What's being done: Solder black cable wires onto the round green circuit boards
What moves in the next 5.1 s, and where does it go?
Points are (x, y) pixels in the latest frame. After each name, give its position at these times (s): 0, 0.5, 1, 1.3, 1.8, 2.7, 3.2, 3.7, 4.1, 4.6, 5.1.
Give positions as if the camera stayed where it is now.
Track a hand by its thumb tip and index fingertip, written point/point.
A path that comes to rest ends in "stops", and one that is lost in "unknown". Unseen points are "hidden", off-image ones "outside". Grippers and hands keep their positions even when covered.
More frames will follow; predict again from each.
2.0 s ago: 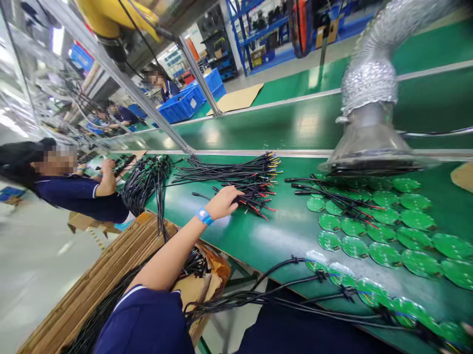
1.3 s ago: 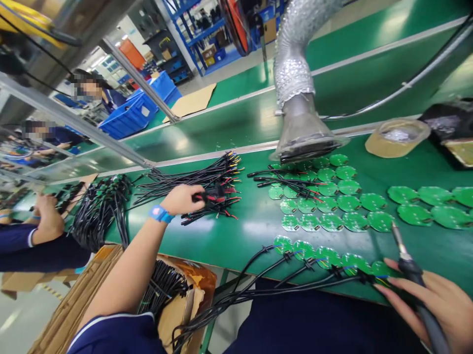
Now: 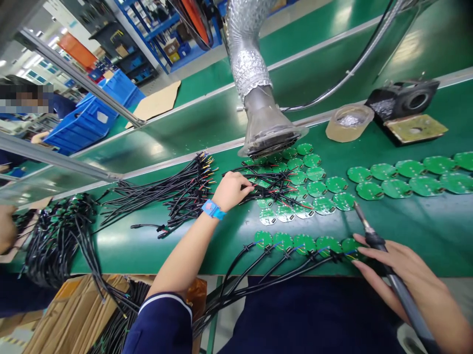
soldering iron: (386, 261) (360, 265) (344, 253) (337, 251) (339, 249) (337, 252) (362, 245) (366, 242) (364, 251) stops
short black cable with connector: hidden (251, 242) (241, 243) (239, 243) stops
short black cable with connector: hidden hidden hidden hidden hidden hidden hidden (253, 194) (255, 235) stops
left hand: (253, 188)/(252, 189) (264, 238)/(266, 241) (267, 238)/(265, 243) (267, 236)/(265, 241) (267, 236)/(266, 242) (266, 238)/(268, 240) (268, 239)/(266, 241) (272, 189)/(272, 188) (286, 236)/(286, 237) (289, 239)/(289, 242) (289, 238)/(288, 242)
right hand: (361, 263)/(357, 247) (341, 261)/(342, 247) (309, 246)/(310, 241) (308, 245)/(309, 239) (314, 245)/(316, 240) (310, 247)/(312, 242) (346, 245)/(351, 234) (348, 241)/(353, 230) (341, 246)/(343, 243) (335, 246)/(337, 244) (339, 245)/(341, 244)

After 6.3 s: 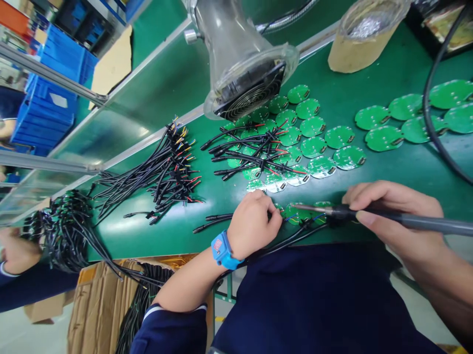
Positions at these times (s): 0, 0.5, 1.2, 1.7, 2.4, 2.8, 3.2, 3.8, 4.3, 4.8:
soldering iron: (373, 217) (407, 210) (410, 214) (403, 217) (412, 216) (408, 219) (410, 220) (447, 226) outside (468, 232)
short black cable with connector: hidden (255, 170) (254, 212) (254, 212) (254, 212) (255, 212) (257, 213) (256, 215) stops
short black cable with connector: hidden hidden hidden hidden hidden hidden hidden (269, 168) (281, 204) (284, 199)
left hand: (276, 211)/(274, 219) (275, 177)/(274, 172) (303, 209)/(302, 210) (301, 207)/(300, 209) (302, 209)/(300, 210) (305, 213)/(303, 214) (304, 211)/(303, 214) (297, 176)/(296, 167) (326, 211)/(331, 209) (332, 213)/(333, 213)
right hand: (355, 214)/(357, 210) (376, 206)/(381, 202) (376, 210)/(379, 210) (368, 212)/(374, 212) (376, 211)/(380, 211) (370, 218)/(375, 215) (374, 217)/(380, 215) (402, 224)/(422, 215) (420, 222)/(445, 221) (416, 224)/(437, 224)

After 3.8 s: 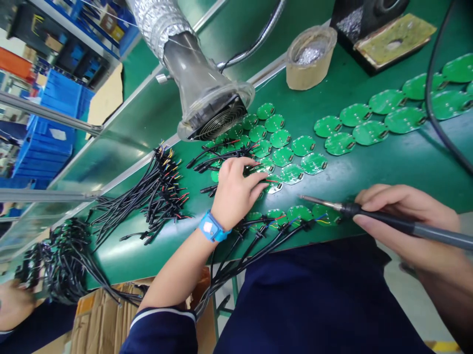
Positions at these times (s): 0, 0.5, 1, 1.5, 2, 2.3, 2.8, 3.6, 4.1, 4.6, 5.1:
soldering iron: (388, 220) (410, 222) (406, 224) (404, 224) (402, 223) (416, 224) (405, 218) (402, 223) (419, 218) (459, 203) outside
short black cable with connector: (244, 182) (257, 214) (260, 209) (260, 208) (260, 208) (259, 209) (259, 208) (259, 209) (258, 211) hidden hidden
short black cable with connector: hidden hidden hidden hidden hidden hidden hidden hidden hidden (235, 171) (264, 198)
left hand: (269, 186)/(267, 178) (296, 216)/(301, 214) (303, 218)/(305, 217) (303, 217)/(304, 218) (303, 216)/(304, 219) (303, 216)/(304, 220) (302, 217)/(304, 220) (300, 215)/(300, 223) (302, 213)/(300, 222) (260, 171)/(258, 166) (295, 192)/(297, 189)
right hand: (356, 222)/(369, 212) (370, 218)/(386, 216) (368, 221)/(382, 219) (368, 221)/(382, 221) (368, 223)/(383, 223) (382, 220)/(396, 221) (368, 217)/(381, 215) (365, 222)/(381, 223) (384, 216)/(397, 213) (445, 202)/(464, 201) (449, 212)/(469, 211)

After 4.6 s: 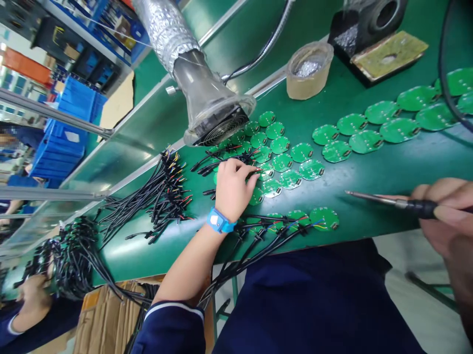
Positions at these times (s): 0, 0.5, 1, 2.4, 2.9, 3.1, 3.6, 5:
soldering iron: (447, 211) outside (460, 228) (460, 230) (458, 231) (457, 231) (456, 231) (465, 228)
short black cable with connector: (236, 175) (263, 202) (269, 216) stops
left hand: (260, 176)/(258, 171) (292, 197)/(294, 194) (328, 213)/(322, 218) (330, 215)/(322, 221) (332, 215)/(322, 223) (333, 215)/(323, 222) (331, 216)/(323, 222) (328, 217)/(324, 221)
right hand: (434, 210)/(453, 210) (438, 220)/(456, 220) (409, 224)/(424, 222) (410, 226)/(426, 226) (409, 228)/(424, 227) (414, 227)/(429, 227) (409, 227)/(424, 228) (420, 223)/(432, 222)

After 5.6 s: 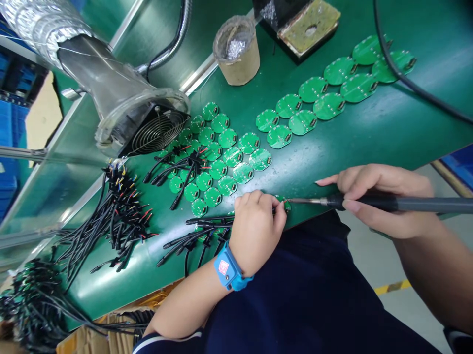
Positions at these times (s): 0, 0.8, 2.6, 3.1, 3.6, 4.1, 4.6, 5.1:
soldering iron: (373, 203) (391, 194) hidden hidden (259, 156) (253, 166) (278, 175) (259, 189)
strip of round green circuit boards: (228, 185) (228, 185) (228, 185) (228, 185) (231, 189) (225, 197) (246, 192) (229, 199)
bunch of long black cables: hidden hidden hidden hidden (104, 209) (111, 205) (11, 230) (56, 246)
left hand: (280, 205)/(277, 211) (282, 205)/(277, 210) (86, 273)/(59, 280) (132, 249)/(122, 227) (108, 194)/(104, 188) (115, 191)/(115, 189) outside (100, 227)/(96, 204)
right hand: (342, 207)/(350, 203) (363, 192)/(373, 188) unknown

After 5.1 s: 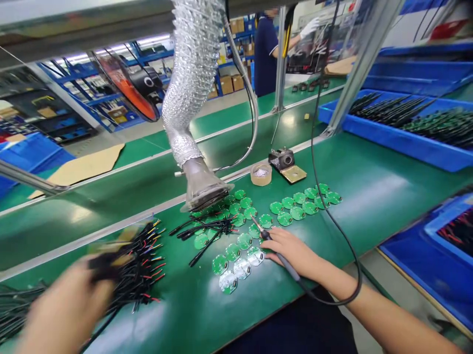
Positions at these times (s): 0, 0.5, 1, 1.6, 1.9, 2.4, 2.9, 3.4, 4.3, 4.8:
soldering iron: (277, 251) (297, 262) (298, 291) (289, 338) (292, 337) (291, 338) (294, 342) (291, 339) (293, 310) (287, 317)
strip of round green circuit boards: (253, 258) (271, 266) (266, 267) stops
bunch of long black cables: (81, 280) (153, 277) (168, 278) stops
left hand: (155, 261)/(164, 240) (197, 265)/(200, 254) (229, 261)/(231, 259) (238, 304)/(236, 317) (239, 303)/(238, 318) (239, 307)/(240, 314) (240, 307)/(240, 313) (241, 309)/(240, 313) (239, 304)/(240, 305) (239, 304)/(243, 307)
right hand: (269, 253)/(263, 248) (286, 267)/(280, 259) (285, 289)/(273, 274) (279, 331)/(273, 328) (283, 330)/(276, 326) (283, 334)/(276, 330) (281, 339)/(279, 340) (277, 333)/(277, 340) (282, 312)/(280, 304) (276, 314)/(271, 308)

